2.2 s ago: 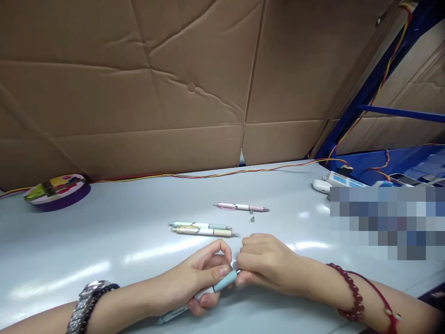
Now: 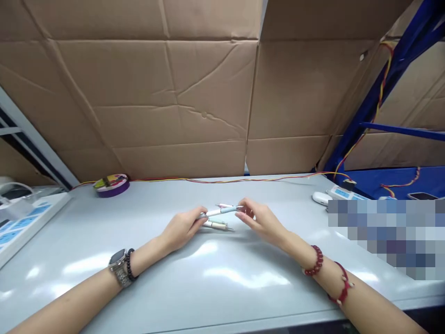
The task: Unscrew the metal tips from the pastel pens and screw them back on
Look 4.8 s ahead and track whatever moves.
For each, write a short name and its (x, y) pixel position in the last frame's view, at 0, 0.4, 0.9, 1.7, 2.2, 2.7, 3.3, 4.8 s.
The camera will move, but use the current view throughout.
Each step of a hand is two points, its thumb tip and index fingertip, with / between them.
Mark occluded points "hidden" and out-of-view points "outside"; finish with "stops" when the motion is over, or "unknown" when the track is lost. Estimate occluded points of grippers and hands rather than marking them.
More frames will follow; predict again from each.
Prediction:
pastel blue pen: (218, 212) (213, 216) (200, 240) (233, 201) stops
pastel yellow pen: (211, 225) (211, 225) (211, 225) (208, 223) (206, 226) (201, 220) (208, 230) (210, 228)
metal pen tip: (246, 218) (246, 218) (246, 218) (246, 218) (245, 218) (239, 210) (229, 228) (233, 227)
left hand: (205, 217)/(207, 218) (199, 217)/(204, 219) (187, 226)/(198, 225) (198, 227)/(202, 222) (199, 223)/(200, 227) (194, 219)/(197, 225) (200, 230)/(203, 234) (204, 229)/(206, 231)
right hand: (238, 209)/(242, 216) (235, 212)/(250, 230) (221, 249)/(232, 257) (255, 198)/(249, 196) (244, 220)/(243, 221) (240, 211)/(238, 210) (233, 224)/(225, 224) (231, 221)/(232, 228)

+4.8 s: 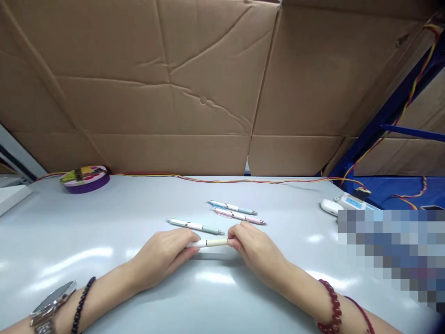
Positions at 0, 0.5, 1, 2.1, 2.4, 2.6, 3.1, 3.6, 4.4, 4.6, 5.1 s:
pastel yellow pen: (202, 243) (200, 248) (199, 250) (211, 230) (216, 219) (212, 222) (212, 218) stops
pastel green pen: (195, 226) (195, 226) (195, 226) (195, 226) (195, 226) (195, 226) (191, 239) (188, 234) (196, 247) stops
metal pen tip: (230, 241) (230, 254) (227, 254) hidden hidden hidden hidden hidden hidden hidden hidden
metal pen tip: (246, 222) (246, 222) (246, 222) hidden hidden hidden (246, 222) (237, 225) (223, 245) stops
left hand: (194, 245)/(196, 247) (191, 246)/(197, 249) (188, 244)/(194, 250) (186, 232)/(194, 229) (187, 236)/(198, 225) (190, 239)/(200, 226) (192, 236)/(191, 239) (188, 236)/(191, 236) (195, 249)/(204, 247) stops
right hand: (230, 237)/(230, 245) (223, 260)/(235, 266) (221, 254)/(229, 264) (236, 224)/(247, 253) (240, 215)/(241, 231) (233, 230)/(235, 235) (251, 222)/(249, 225) (241, 230)/(236, 229) (227, 247)/(223, 247) (227, 245)/(225, 248) (226, 245)/(231, 253)

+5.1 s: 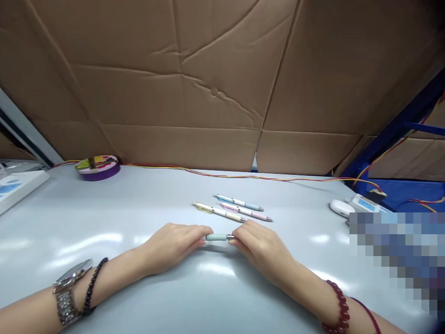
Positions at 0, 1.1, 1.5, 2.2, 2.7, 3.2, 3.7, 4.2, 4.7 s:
pastel blue pen: (238, 202) (238, 202) (238, 202) (238, 202) (238, 202) (238, 202) (238, 202) (230, 200) (207, 203)
pastel yellow pen: (219, 212) (219, 212) (219, 212) (219, 212) (219, 212) (219, 212) (219, 212) (221, 208) (205, 212)
pastel green pen: (202, 238) (202, 241) (202, 241) (201, 243) (200, 241) (196, 243) (211, 224) (217, 218) (200, 224)
pastel pink pen: (245, 212) (245, 212) (245, 212) (245, 212) (245, 212) (245, 212) (245, 212) (231, 208) (203, 212)
left hand: (201, 238)/(209, 238) (201, 242)/(209, 242) (202, 242)/(210, 241) (202, 243)/(210, 243) (204, 244)/(212, 239) (200, 244)/(208, 241) (194, 231)/(207, 231) (197, 225)/(202, 200) (197, 218)/(196, 192)
right hand: (232, 237)/(236, 245) (226, 245)/(227, 245) (224, 250)/(226, 244) (225, 246)/(237, 256) (225, 244)/(241, 261) (220, 252)/(231, 263) (236, 230)/(245, 246) (229, 227)/(237, 200) (223, 217)/(216, 199)

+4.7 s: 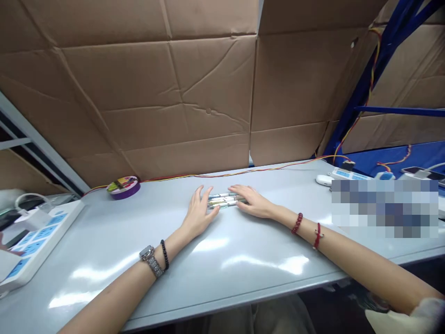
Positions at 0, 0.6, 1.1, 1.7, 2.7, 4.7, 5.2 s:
left hand: (218, 206)/(212, 188) (224, 202)/(217, 189) (206, 198)/(201, 204) (208, 203)/(204, 204) (228, 212)/(225, 210) unknown
right hand: (237, 201)/(229, 190) (248, 180)/(239, 177) (248, 195)/(244, 196) (246, 196)/(244, 200) (247, 203)/(248, 207) (182, 281)/(180, 227) (186, 276)/(180, 238)

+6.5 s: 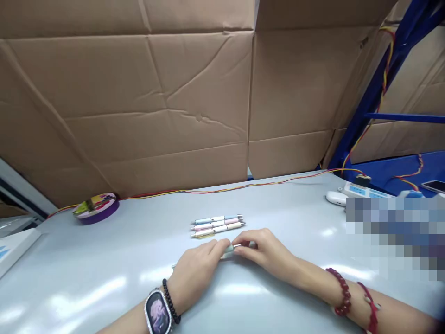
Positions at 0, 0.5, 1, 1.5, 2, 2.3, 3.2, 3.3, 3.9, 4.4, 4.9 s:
pastel yellow pen: (219, 229) (219, 229) (219, 229) (219, 229) (219, 229) (219, 229) (233, 223) (236, 220) (218, 266) (221, 273) (212, 277)
pastel green pen: (212, 255) (208, 259) (208, 260) (202, 255) (200, 259) (202, 259) (200, 252) stops
metal pen tip: (237, 246) (235, 252) (239, 249) (245, 249) hidden hidden (244, 273) stops
left hand: (216, 255)/(229, 249) (217, 257)/(228, 252) (209, 257)/(235, 247) (204, 248)/(219, 237) (214, 250)/(221, 248) (218, 250)/(225, 250) (225, 268)/(230, 270) (228, 276)/(232, 282) (234, 281)/(229, 263) (231, 270)/(224, 285) (235, 281)/(226, 276)
right hand: (235, 248)/(233, 254) (234, 247)/(239, 262) (238, 249)/(237, 248) (248, 239)/(259, 253) (244, 247)/(241, 233) (235, 253)/(233, 254) (255, 205)/(262, 220) (262, 201)/(270, 218) (238, 248)/(256, 267) (233, 274)/(238, 278) (233, 266)/(244, 278)

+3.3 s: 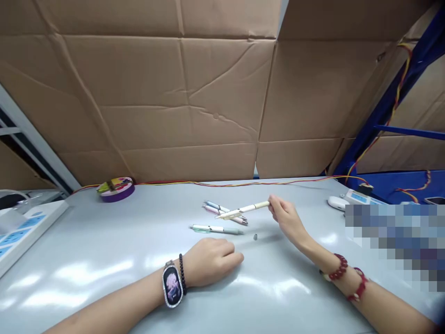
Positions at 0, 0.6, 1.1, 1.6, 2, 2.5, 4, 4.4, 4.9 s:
pastel yellow pen: (243, 210) (226, 246) (227, 252) (220, 254) (221, 252) (220, 250) (210, 230) stops
left hand: (234, 254)/(237, 260) (241, 255)/(236, 244) (239, 249)/(230, 261) (242, 257)/(233, 253) (241, 250)/(233, 259) (240, 247)/(233, 256) (231, 233)/(230, 233) (230, 236)/(234, 240) (230, 237)/(233, 242)
right hand: (269, 195)/(274, 211) (245, 232)/(259, 249) (240, 252)/(243, 256) (240, 245)/(248, 258) (241, 246)/(249, 255) (240, 246)/(245, 253) (250, 219)/(253, 224) (247, 215)/(248, 223) (244, 222)/(246, 226)

